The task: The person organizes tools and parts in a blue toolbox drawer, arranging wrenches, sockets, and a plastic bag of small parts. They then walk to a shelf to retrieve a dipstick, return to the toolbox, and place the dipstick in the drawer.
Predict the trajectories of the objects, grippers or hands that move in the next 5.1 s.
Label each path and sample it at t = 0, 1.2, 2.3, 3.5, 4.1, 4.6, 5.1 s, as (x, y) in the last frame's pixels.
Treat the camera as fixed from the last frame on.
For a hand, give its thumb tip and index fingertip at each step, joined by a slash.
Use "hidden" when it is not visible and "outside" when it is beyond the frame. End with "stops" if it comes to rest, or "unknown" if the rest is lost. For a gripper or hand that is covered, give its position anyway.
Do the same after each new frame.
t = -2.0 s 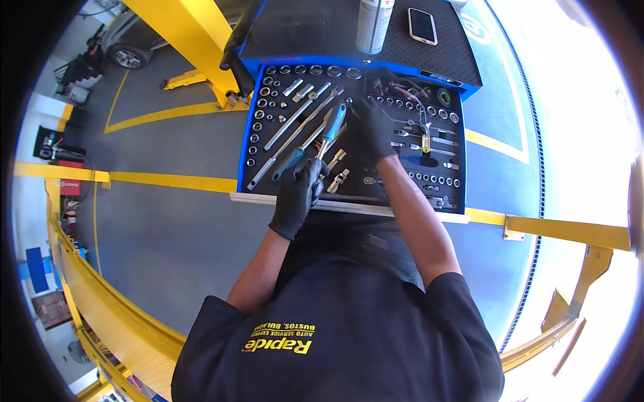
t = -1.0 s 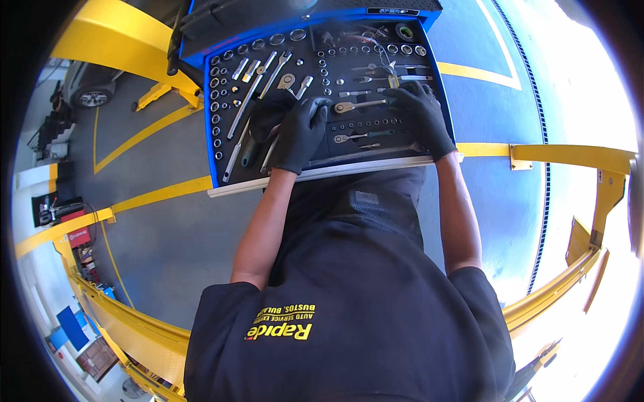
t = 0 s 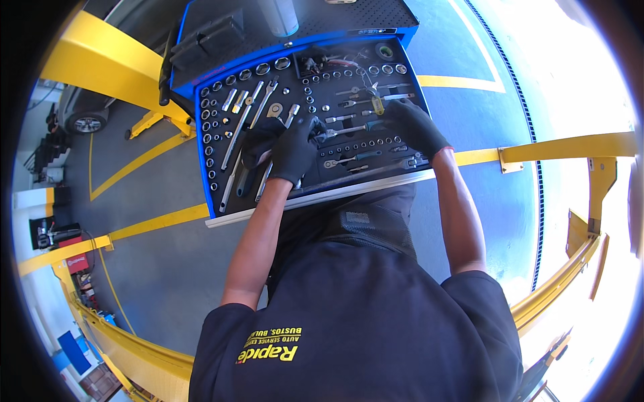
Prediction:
spray can with red nozzle: (279, 16) outside (185, 4) stops
black rubber block: (223, 34) (223, 34) (196, 40) (572, 160) (525, 359) (529, 352) (529, 352)
black rubber block: (191, 52) (191, 52) (191, 52) (180, 43) (459, 51) (535, 281) (551, 325)
left hand: (323, 136)/(321, 129) (238, 106)/(232, 105) (242, 102)/(236, 101) (191, 40)/(165, 47) (417, 57)/(407, 10) (502, 280)/(550, 267) (272, 145)/(273, 116)
right hand: (386, 121)/(388, 116) (281, 26)/outside (222, 38)/(228, 19) (553, 139)/(558, 141) (541, 326)/(546, 347) (520, 276)/(560, 255) (557, 316)/(568, 311)

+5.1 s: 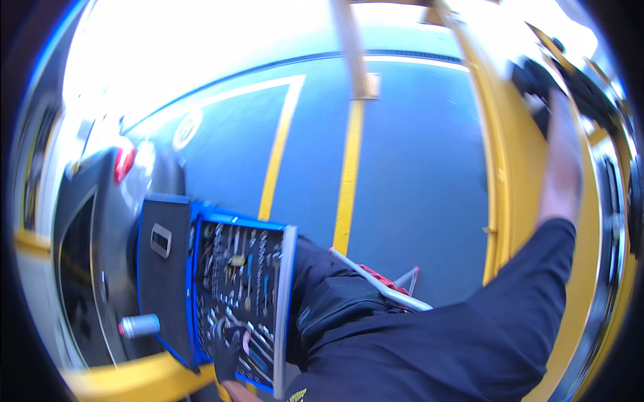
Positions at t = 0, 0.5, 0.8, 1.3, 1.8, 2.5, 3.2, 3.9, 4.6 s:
black rubber block: (529, 78) hidden hidden hidden hidden hidden (496, 135) stops
black cloth with pink trim: (233, 340) (242, 331) (249, 334) (253, 331) (162, 277) hidden hidden (172, 244) (172, 244)
smartphone: (161, 240) (161, 240) (161, 240) (164, 222) (166, 198) hidden hidden (163, 214) (163, 214)
long dark metal wrench bar: (277, 302) (277, 302) (277, 302) (277, 302) (277, 302) (277, 302) (277, 294) (281, 290) (238, 310)
left hand: (239, 334)/(225, 321) (272, 338)/(251, 327) (267, 336)/(237, 335) (257, 340)/(245, 341) (169, 298)/(161, 296) (247, 357)/(242, 354) (283, 308)/(270, 301) (286, 308)/(279, 300) (252, 320)/(248, 322)
right hand: (522, 66)/(516, 48) (402, 4)/outside (234, 199)/(220, 193) (174, 230)/(166, 200) (170, 203)/(169, 175) (196, 239)/(189, 238) (273, 249)/(269, 245) (274, 244)/(272, 240) (276, 234)/(255, 227)

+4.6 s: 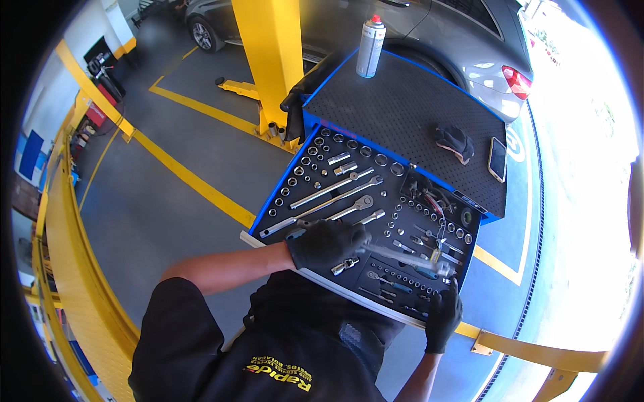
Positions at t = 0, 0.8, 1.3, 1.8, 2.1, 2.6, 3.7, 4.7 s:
long dark metal wrench bar: (387, 252) (337, 73) (332, 84) stops
small foam socket tray: (397, 286) (397, 286) (397, 286) (401, 289) (404, 293) (408, 292) (365, 107) (361, 102)
left hand: (360, 248)/(358, 239) (331, 81)/(329, 80) (379, 211)/(382, 199) (395, 284)/(392, 265) (401, 268)/(391, 261) (389, 295)/(399, 274) (387, 133)/(382, 122) (381, 260)/(400, 247)
right hand: (438, 297)/(454, 279) (440, 294)/(450, 283) (427, 294)/(436, 285) (419, 290)/(424, 284) (418, 289)/(428, 284) (418, 299)/(434, 286) (441, 295)/(447, 290) (438, 296)/(441, 292)

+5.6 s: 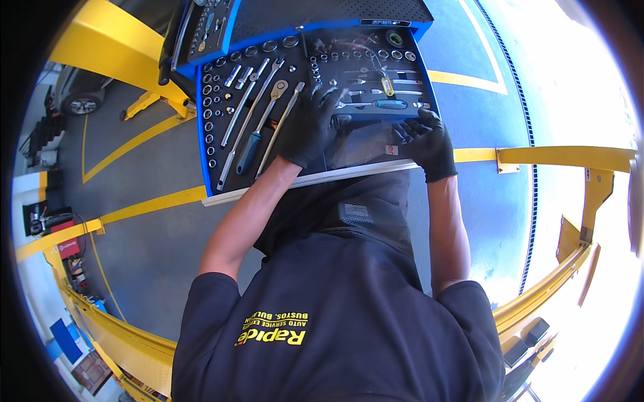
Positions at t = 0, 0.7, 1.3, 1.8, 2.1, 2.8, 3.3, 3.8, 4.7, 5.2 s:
medium ratchet with teal handle: (370, 105) (374, 106) (377, 107) (367, 143) (354, 149) (433, 110) outside (308, 1) stops
medium foam socket tray: (370, 86) (378, 72) (372, 94) (371, 116) (361, 109) (398, 62) outside (275, 7) stops
keys with yellow tag: (385, 79) (385, 79) (385, 79) (385, 79) (346, 51) (316, 55) (245, 121) (243, 122) (245, 130) (237, 129)
narrow black tray of odds and ends: (357, 42) (357, 42) (357, 42) (357, 42) (357, 42) (357, 42) (357, 42) (357, 42) (364, 52) (410, 0)
left hand: (347, 120)/(343, 90) (336, 87)/(330, 59) (318, 130)/(334, 104) (326, 131)/(326, 107) (355, 67)/(366, 55) (332, 72)/(324, 61) (259, 133)/(250, 118) (256, 134)/(246, 124) (257, 136)/(246, 129) (250, 131)/(240, 123)
right hand: (412, 116)/(411, 111) (408, 124)/(409, 112) (446, 112)/(425, 94) (414, 137)/(415, 130) (411, 140)/(412, 121) (488, 52)/(470, 41) outside outside (396, 76)/(387, 62) (457, 39)/(457, 34)

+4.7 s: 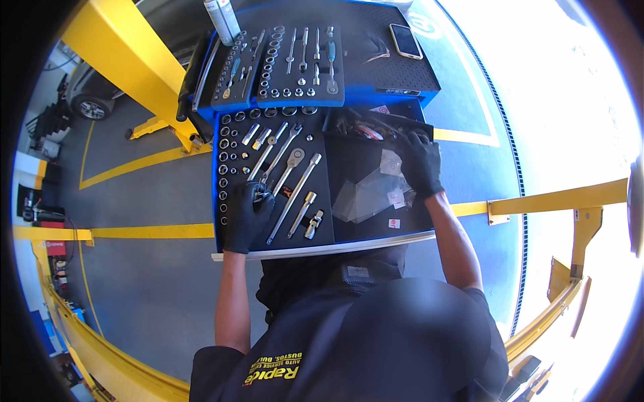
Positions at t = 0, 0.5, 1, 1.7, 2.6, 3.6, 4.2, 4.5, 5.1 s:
keys with yellow tag: (261, 193) (255, 193) (253, 183) (233, 135) (292, 64) stops
narrow black tray of odds and ends: (377, 127) (428, 84) (359, 23) (367, 25) hidden hidden hidden hidden hidden
clear plastic bags: (366, 197) (366, 197) (366, 197) (366, 197) (376, 194) (350, 130) (363, 158) (366, 161) (351, 186)
long red and white Brembo stickers: (380, 110) (380, 110) (380, 110) (380, 110) (374, 116) (407, 191) (395, 201) (392, 200) (397, 195)
left hand: (269, 198)/(260, 190) (265, 194)/(256, 185) (257, 189)/(251, 179) (243, 145)/(236, 130) (360, 204)/(362, 174) (331, 159)/(330, 149) (343, 171)/(342, 158) (351, 181)/(351, 162) (346, 199)/(335, 173)
right hand: (403, 150)/(397, 137) (465, 124)/(466, 119) (356, 27)/(361, 23) (392, 106)/(389, 95) (378, 125)/(379, 110) (405, 195)/(405, 181) (400, 209)/(403, 191) (394, 209)/(402, 192) (396, 202)/(404, 190)

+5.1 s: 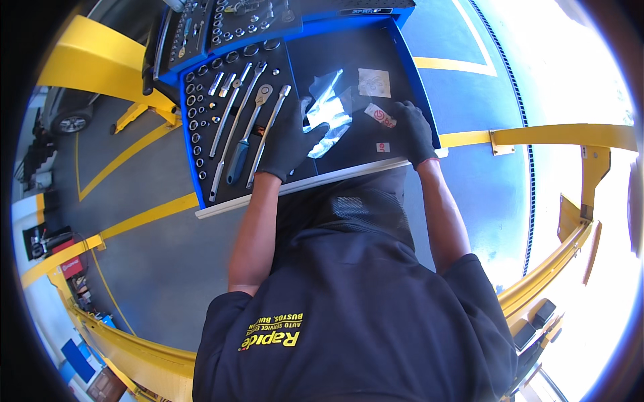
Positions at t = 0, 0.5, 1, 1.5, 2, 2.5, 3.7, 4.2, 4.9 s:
long red and white Brembo stickers: (380, 116) (381, 115) (381, 115) (425, 101) (422, 101) (422, 101) (402, 101) (377, 109) (380, 105)
small square red and white sticker: (382, 148) (382, 148) (382, 148) (382, 148) (390, 124) hidden hidden hidden hidden
left hand: (325, 126)/(309, 102) (372, 208)/(404, 152) (374, 203)/(393, 166) (385, 136)/(397, 119) (383, 122)/(392, 114) (392, 129)/(389, 126) (322, 119)/(317, 107) (311, 132)/(302, 115) (329, 92)/(316, 85)
right hand: (384, 126)/(391, 112) (388, 129)/(394, 107) (385, 123)/(386, 111) (418, 102)/(418, 95) (415, 101)/(415, 95) (415, 102)/(413, 97) (395, 99)/(393, 96) (371, 109)/(370, 104) (375, 103)/(373, 101)

